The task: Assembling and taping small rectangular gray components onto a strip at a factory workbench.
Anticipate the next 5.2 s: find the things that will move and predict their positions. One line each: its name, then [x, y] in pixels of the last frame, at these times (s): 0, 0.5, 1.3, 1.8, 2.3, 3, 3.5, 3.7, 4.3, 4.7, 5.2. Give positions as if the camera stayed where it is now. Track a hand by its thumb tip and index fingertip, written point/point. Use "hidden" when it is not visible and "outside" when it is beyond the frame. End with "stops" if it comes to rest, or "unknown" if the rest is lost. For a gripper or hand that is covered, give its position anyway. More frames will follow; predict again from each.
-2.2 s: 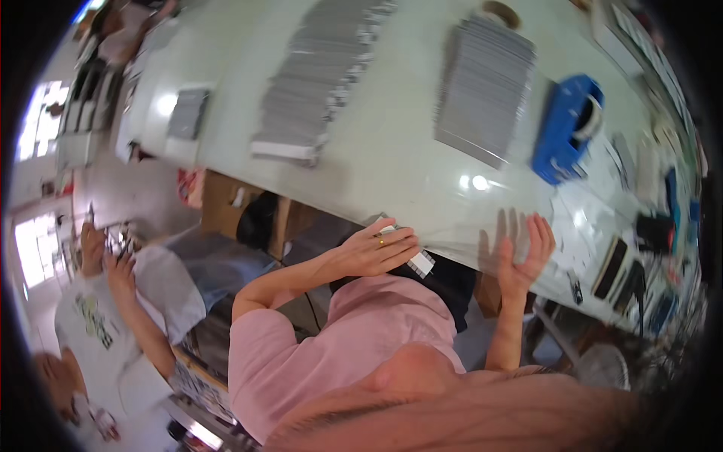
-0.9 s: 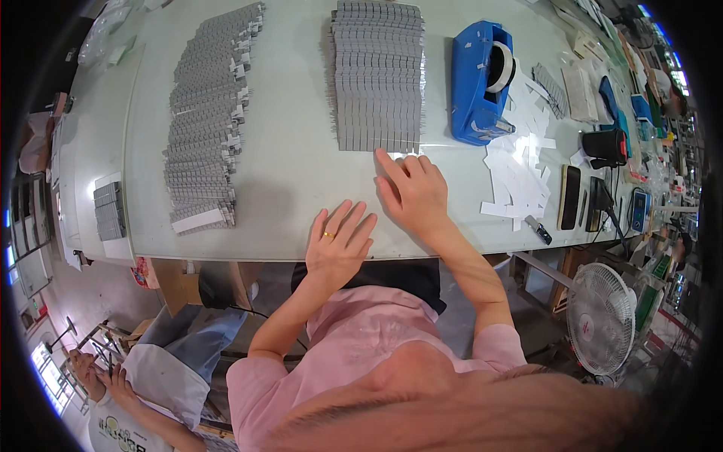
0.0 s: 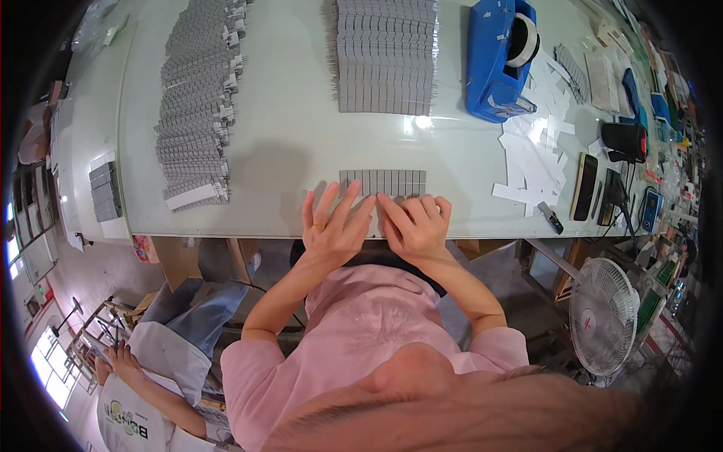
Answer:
white paper strip: hidden hidden hidden hidden hidden hidden hidden hidden [491, 216] [394, 187] [386, 184]
left hand: [362, 213]/[370, 197] [361, 213]/[371, 196] [360, 214]/[369, 197] [373, 213]/[384, 198] [370, 213]/[378, 196] [377, 216]/[387, 198] [382, 215]/[389, 198] [380, 217]/[390, 201] [335, 206]/[336, 188] stops

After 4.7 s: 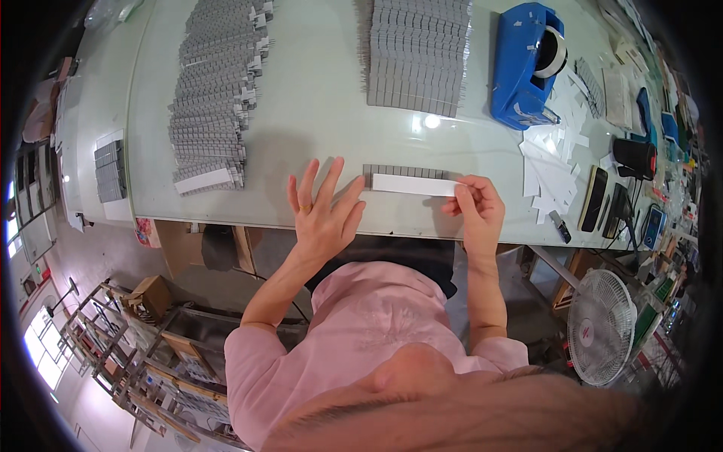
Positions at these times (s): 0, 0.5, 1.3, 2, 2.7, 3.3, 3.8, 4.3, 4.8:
gray component strip: [403, 175] [403, 175] [403, 175] [403, 175] [405, 179] [406, 178] [405, 178] [418, 185] [418, 185]
left hand: [357, 201]/[360, 181] [356, 203]/[360, 183] [355, 204]/[362, 183] [353, 206]/[358, 183] [372, 215]/[378, 194] [372, 216]/[379, 195] [364, 216]/[371, 196] [365, 219]/[376, 198] [489, 156]/[500, 145]
right hand: [460, 185]/[458, 179] [449, 182]/[446, 177] [445, 183]/[442, 179] [450, 185]/[451, 174] [395, 206]/[389, 194] [394, 208]/[389, 193] [390, 208]/[381, 194] [436, 186]/[434, 171] [537, 123]/[538, 124]

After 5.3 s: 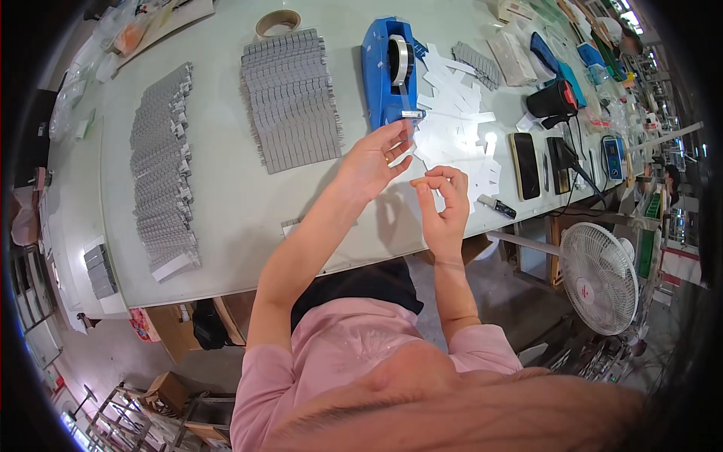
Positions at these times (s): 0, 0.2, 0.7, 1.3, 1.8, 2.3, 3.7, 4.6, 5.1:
gray component strip: [290, 228] [290, 228] [290, 228] [290, 228] [290, 228] [318, 215] [317, 223] stops
white paper strip: [290, 229] [290, 229] [290, 229] [290, 229] [290, 229] [290, 229] [317, 223] stops
piece of clear tape: [412, 158] [413, 160] [374, 209] [323, 247] [344, 230] [347, 227] [325, 232] [324, 226] hidden
left hand: [399, 122]/[407, 125] [408, 126]/[410, 127] [351, 208]/[340, 198] [292, 262]/[284, 260] [349, 255]/[345, 252] [354, 251]/[349, 250] [299, 242]/[291, 245] [289, 242]/[273, 238] [311, 248]/[285, 218]
right hand: [419, 187]/[415, 185] [417, 190]/[415, 187] [400, 219]/[396, 213] [355, 239]/[362, 236] [366, 237]/[369, 235] [362, 240]/[364, 238] [357, 225]/[363, 226] [313, 263]/[301, 244] [393, 236]/[388, 219]

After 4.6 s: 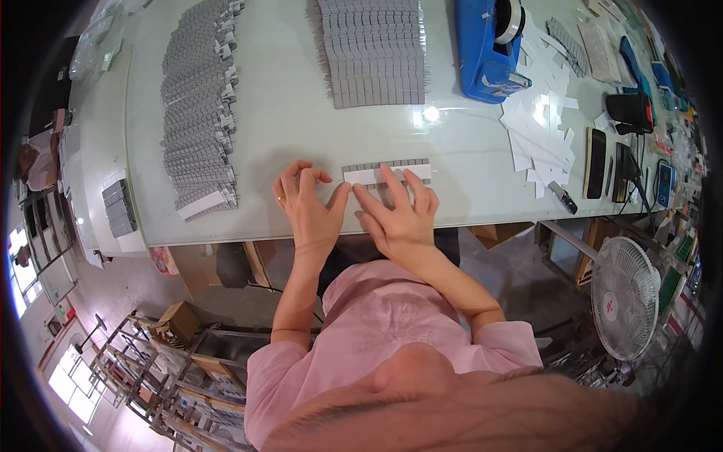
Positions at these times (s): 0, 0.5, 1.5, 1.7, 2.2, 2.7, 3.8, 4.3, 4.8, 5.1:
gray component strip: [386, 174] [385, 175] [211, 199] [201, 206] stops
white paper strip: [386, 174] [385, 175] [212, 198] [200, 207] stops
left hand: [343, 187]/[326, 181] [368, 197]/[345, 161] [199, 219]/[191, 199] [241, 223]/[233, 202] [355, 196]/[353, 175] [354, 196]/[353, 176] [339, 172]/[338, 156] [325, 101]/[322, 97] stops
right hand: [366, 214]/[358, 191] [459, 201]/[458, 181] [436, 184]/[436, 163] [414, 174]/[413, 150] [442, 98]/[443, 94] [432, 96]/[433, 93] [432, 96]/[433, 94] unknown

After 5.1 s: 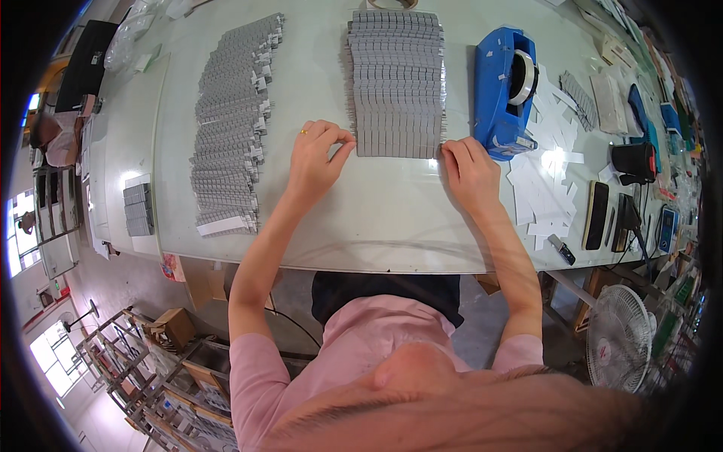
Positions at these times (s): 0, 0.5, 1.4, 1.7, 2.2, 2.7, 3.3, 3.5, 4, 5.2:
gray component strip: [398, 145] [400, 166] [400, 215] stops
white paper strip: hidden hidden [481, 212] [484, 250] [395, 217] [393, 214] [400, 214] [403, 213] [399, 219] [399, 219]
left hand: [349, 145]/[348, 141] [351, 163]/[349, 161] [345, 226]/[343, 222] [352, 232]/[356, 218] [360, 235]/[364, 217] [361, 236]/[365, 217] [359, 239]/[365, 217] [357, 239]/[363, 215] [361, 244]/[365, 220] [364, 245]/[372, 226]
right hand: [447, 151]/[448, 148] [455, 170]/[456, 168] [467, 267]/[488, 238] [507, 270]/[506, 260] [447, 214]/[442, 206] [445, 213]/[440, 206] [446, 214]/[443, 205] [447, 213]/[446, 204] [436, 232]/[431, 222] [490, 178]/[495, 164]

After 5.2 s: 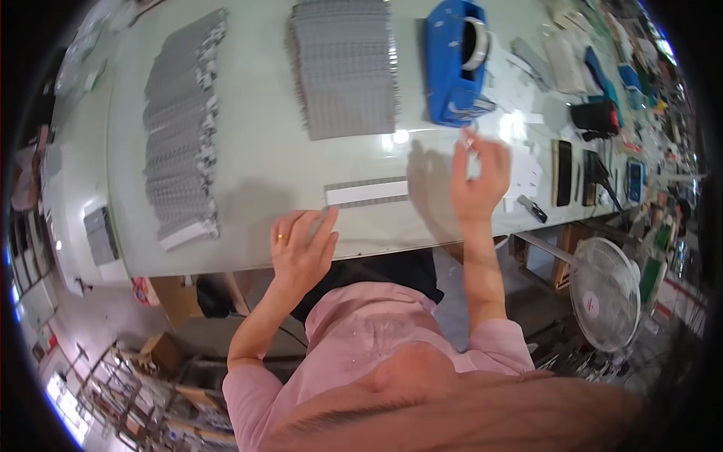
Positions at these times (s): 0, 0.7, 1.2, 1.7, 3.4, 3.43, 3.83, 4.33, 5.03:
piece of clear tape: hidden [470, 144] [476, 157] [378, 215] hidden hidden hidden hidden hidden
left hand: [332, 232]/[338, 211] [457, 111]/[461, 112] [469, 121]/[467, 120] [346, 227]/[339, 227] [344, 232]/[342, 233] stops
right hand: [453, 147]/[456, 133] [471, 172]/[474, 170] [481, 173]/[483, 174] [412, 219]/[412, 212] [356, 227]/[354, 224] [356, 227]/[354, 224] [356, 228]/[354, 224] [361, 232]/[361, 228] [364, 231]/[366, 223]

